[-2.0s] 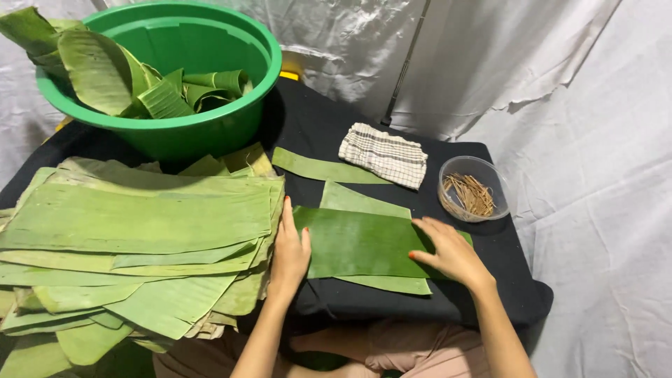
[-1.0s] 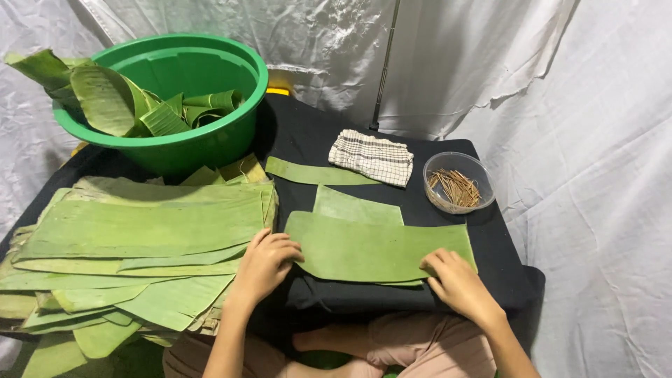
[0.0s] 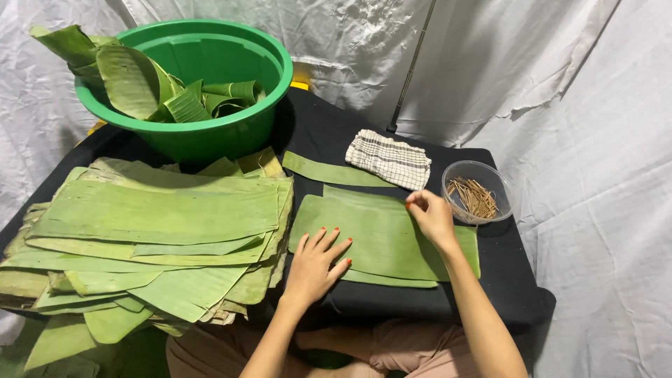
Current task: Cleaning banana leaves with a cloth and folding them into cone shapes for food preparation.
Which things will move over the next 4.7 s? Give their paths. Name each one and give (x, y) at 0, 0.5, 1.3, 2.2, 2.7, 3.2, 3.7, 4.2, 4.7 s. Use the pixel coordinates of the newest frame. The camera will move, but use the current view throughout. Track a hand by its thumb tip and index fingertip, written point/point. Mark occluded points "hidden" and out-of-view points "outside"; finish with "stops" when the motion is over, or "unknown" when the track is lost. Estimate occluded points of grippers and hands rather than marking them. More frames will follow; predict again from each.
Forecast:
long banana leaf: (382, 242) (382, 246) (450, 245) (457, 244) (443, 247) (438, 245) (436, 223) (375, 297) (370, 286)
short banana leaf piece with a brown spot: (368, 198) (401, 170) (368, 227) (370, 226) (372, 233) (370, 235) (362, 224) (332, 244) (350, 236)
left hand: (349, 260)/(350, 242) (353, 272)/(351, 248) (294, 262)/(306, 231) (318, 247)/(331, 242) (323, 259)/(334, 251) (328, 256)/(332, 251) (328, 251)/(333, 248) (322, 233)/(321, 236) (346, 220)/(342, 226)
right hand: (410, 210)/(406, 202) (459, 146)/(455, 146) (403, 202)/(403, 194) (400, 201)/(398, 192) (475, 250)/(490, 240) (461, 230)/(473, 214) (419, 248)/(430, 237) (394, 304)/(381, 277) (373, 297)/(379, 251)

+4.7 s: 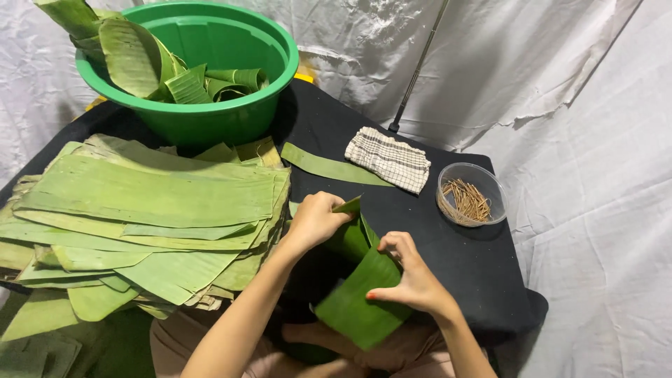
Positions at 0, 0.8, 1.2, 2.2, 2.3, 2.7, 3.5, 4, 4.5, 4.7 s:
long banana leaf: (368, 283) (365, 259) (353, 254) (352, 255) (354, 255) (356, 274) (364, 246) (372, 253) stops
short banana leaf piece with a brown spot: (353, 231) (353, 208) (356, 215) (358, 213) (360, 218) (368, 214) (356, 205) (353, 201) (349, 213) (349, 215)
left hand: (348, 215)/(344, 221) (329, 212)/(318, 215) (350, 213)/(333, 222) (350, 218)/(349, 220) (355, 216)/(353, 214) (350, 226)/(354, 225) (353, 238)/(352, 227) (339, 235)/(344, 230) (340, 247)/(342, 239) (343, 247)/(348, 245)
right hand: (369, 295)/(378, 249) (362, 265)/(378, 212) (350, 266)/(371, 221) (341, 261)/(369, 221) (344, 263)/(366, 225) (359, 263)/(362, 238) (356, 276)/(383, 219) (366, 284)/(363, 258) (369, 276)/(368, 262) (362, 271)/(363, 251)

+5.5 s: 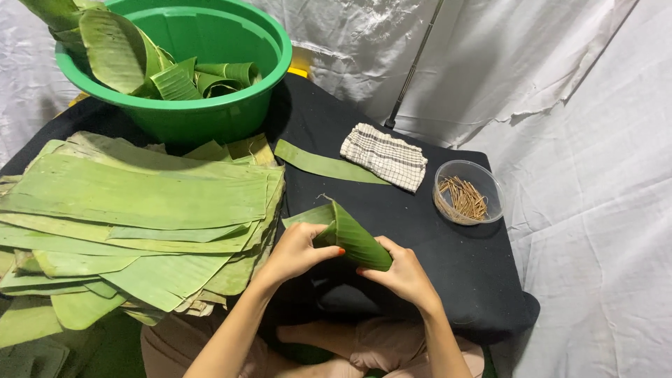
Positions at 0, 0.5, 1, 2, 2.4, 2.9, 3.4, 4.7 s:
long banana leaf: (357, 242) (359, 221) (361, 227) (457, 182) (453, 170) (448, 167) stops
left hand: (340, 251)/(338, 247) (335, 228)/(336, 225) (345, 236)/(343, 233) (444, 190)/(441, 185) (439, 181)/(435, 177) (435, 178)/(430, 175) stops
right hand: (364, 274)/(364, 248) (402, 238)/(400, 221) (393, 246)/(392, 226) (507, 199)/(507, 193) (475, 198)/(471, 194) (450, 208)/(453, 209) (465, 196)/(464, 200) (477, 196)/(480, 191)

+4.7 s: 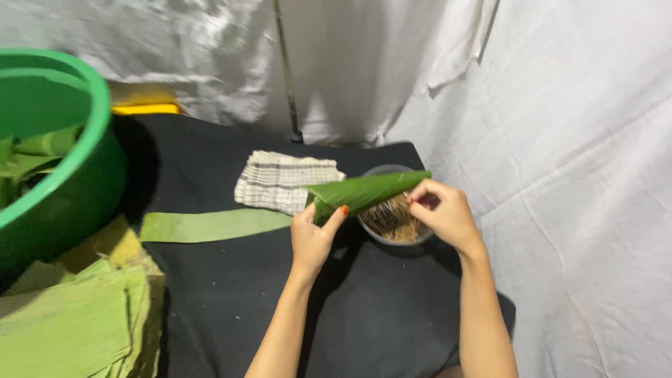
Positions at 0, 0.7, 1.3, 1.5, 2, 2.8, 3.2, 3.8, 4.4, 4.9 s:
long banana leaf: (360, 192) (255, 287) (249, 282) (250, 282) (249, 283) (247, 284) (251, 284) (247, 290) stops
small wooden pin: (407, 196) (277, 290) (260, 293) (259, 293) (259, 292) (258, 294) (271, 284) (270, 289) (273, 284) (268, 294)
left hand: (347, 209)/(342, 203) (254, 307)/(255, 297) (249, 303)/(249, 294) (250, 303)/(250, 296) (252, 304)/(250, 299) (250, 307)/(246, 309) (250, 311)/(240, 320) (248, 311)/(235, 328) (250, 310)/(243, 319) (248, 317)/(235, 332)
right hand: (408, 209)/(409, 202) (281, 295)/(284, 292) (264, 295)/(266, 296) (265, 294)/(266, 297) (265, 296)/(265, 300) (265, 295)/(261, 294) (275, 282)/(270, 283) (273, 289)/(268, 290) (277, 284)/(272, 280) (274, 294)/(270, 293)

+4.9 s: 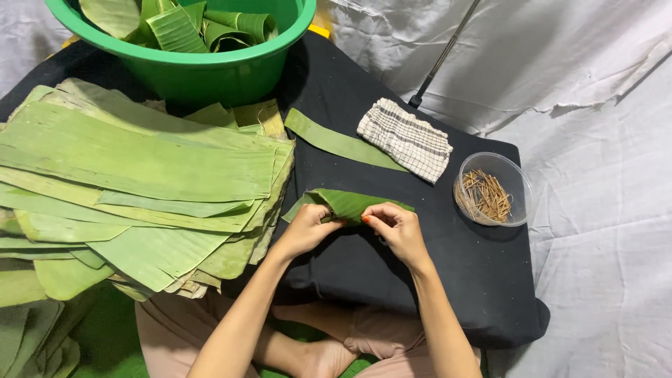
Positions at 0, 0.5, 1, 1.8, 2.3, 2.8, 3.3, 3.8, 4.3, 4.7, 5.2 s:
long banana leaf: (351, 205) (365, 195) (384, 184) (369, 184) (364, 180) (368, 176) (377, 180) (374, 185) (369, 177) (363, 174) (358, 175)
left hand: (346, 225)/(334, 232) (344, 199)/(344, 200) (350, 158)/(320, 140) (321, 160)/(329, 139) (297, 154)/(324, 135) (369, 186)/(315, 132) (363, 180)/(328, 133) (356, 177)/(329, 137) (332, 163)/(307, 135) (342, 176)/(279, 139) (345, 170)/(267, 143)
right hand: (367, 219)/(365, 216) (397, 192)/(404, 186) (428, 187)/(426, 189) (411, 200)/(417, 178) (420, 194)/(412, 201) (442, 190)/(413, 214) (442, 191)/(424, 195) (438, 190)/(422, 193) (422, 196)/(419, 181) (414, 194)/(403, 204) (407, 197)/(394, 218)

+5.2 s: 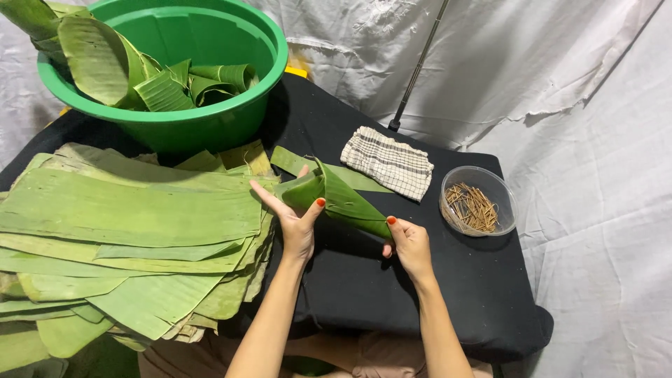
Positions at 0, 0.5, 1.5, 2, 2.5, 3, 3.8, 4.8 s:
long banana leaf: (341, 202) (342, 204) (330, 198) (336, 202) (344, 203) (344, 200) (29, 39) (100, 85)
left hand: (326, 199)/(251, 182) (330, 204)/(259, 178) (331, 202)/(277, 175) (342, 209)/(282, 172) (348, 216)/(309, 173) (345, 218)/(316, 165) (70, 85)/outside (96, 147)/(71, 122)
right hand: (391, 217)/(382, 238) (399, 212)/(385, 246) (374, 229)/(364, 220) (362, 241)/(367, 214) (376, 228)/(369, 213) (360, 237)/(362, 212) (106, 111)/(76, 26) (147, 127)/(115, 101)

